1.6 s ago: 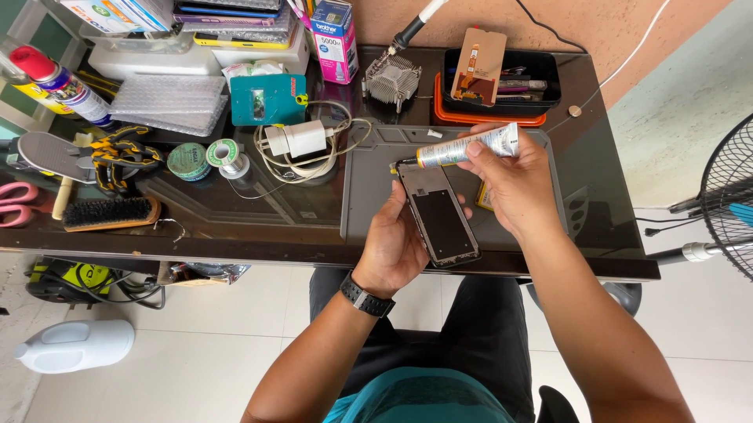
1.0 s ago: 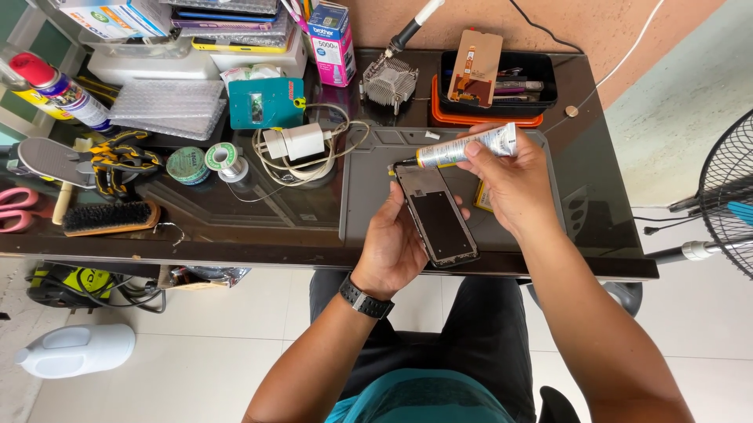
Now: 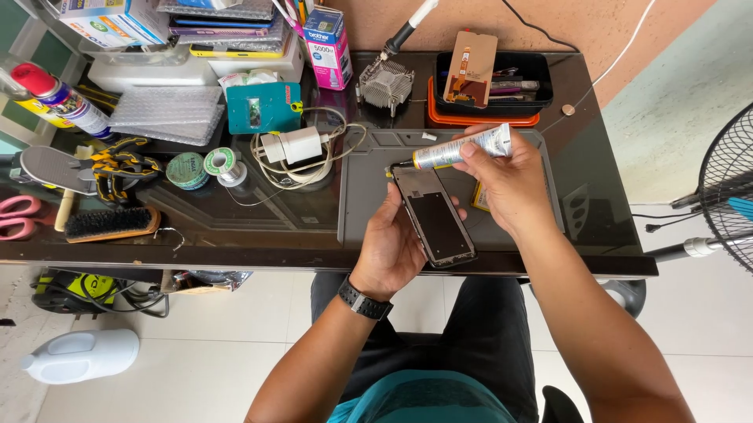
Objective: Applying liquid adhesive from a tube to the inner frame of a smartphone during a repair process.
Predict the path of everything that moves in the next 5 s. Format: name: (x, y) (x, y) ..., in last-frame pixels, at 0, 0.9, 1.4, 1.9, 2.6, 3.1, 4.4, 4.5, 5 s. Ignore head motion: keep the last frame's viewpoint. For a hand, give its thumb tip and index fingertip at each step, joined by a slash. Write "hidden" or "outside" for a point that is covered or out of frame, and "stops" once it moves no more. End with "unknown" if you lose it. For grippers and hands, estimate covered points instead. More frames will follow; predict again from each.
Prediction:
silver adhesive tube: (461, 149) (464, 150) (465, 150) (466, 152) (468, 152) stops
right hand: (463, 146)/(468, 131) (465, 146)/(470, 132) (466, 145)/(471, 132) (466, 146)/(470, 135) (468, 148)/(473, 135) (468, 146)/(473, 134) (480, 146)/(484, 133) stops

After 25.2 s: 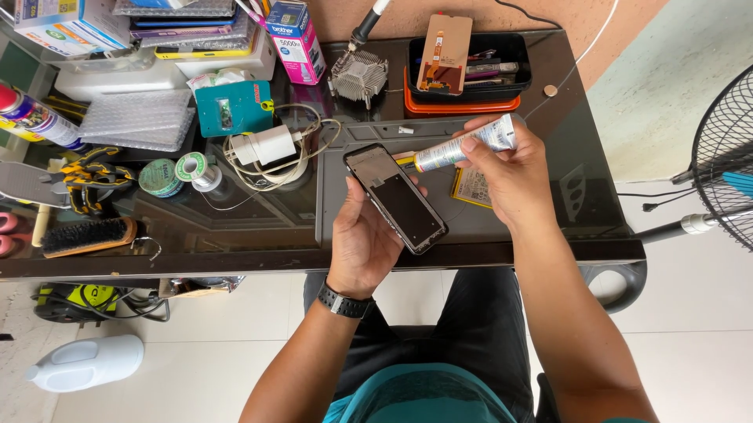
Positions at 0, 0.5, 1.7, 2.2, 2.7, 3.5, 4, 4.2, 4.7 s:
silver adhesive tube: (465, 147) (464, 147) (474, 159) stops
left hand: (349, 176)/(397, 169) (348, 175)/(398, 168) (343, 189)/(389, 163) stops
right hand: (463, 141)/(468, 126) (461, 142)/(468, 126) (480, 152)/(483, 141) stops

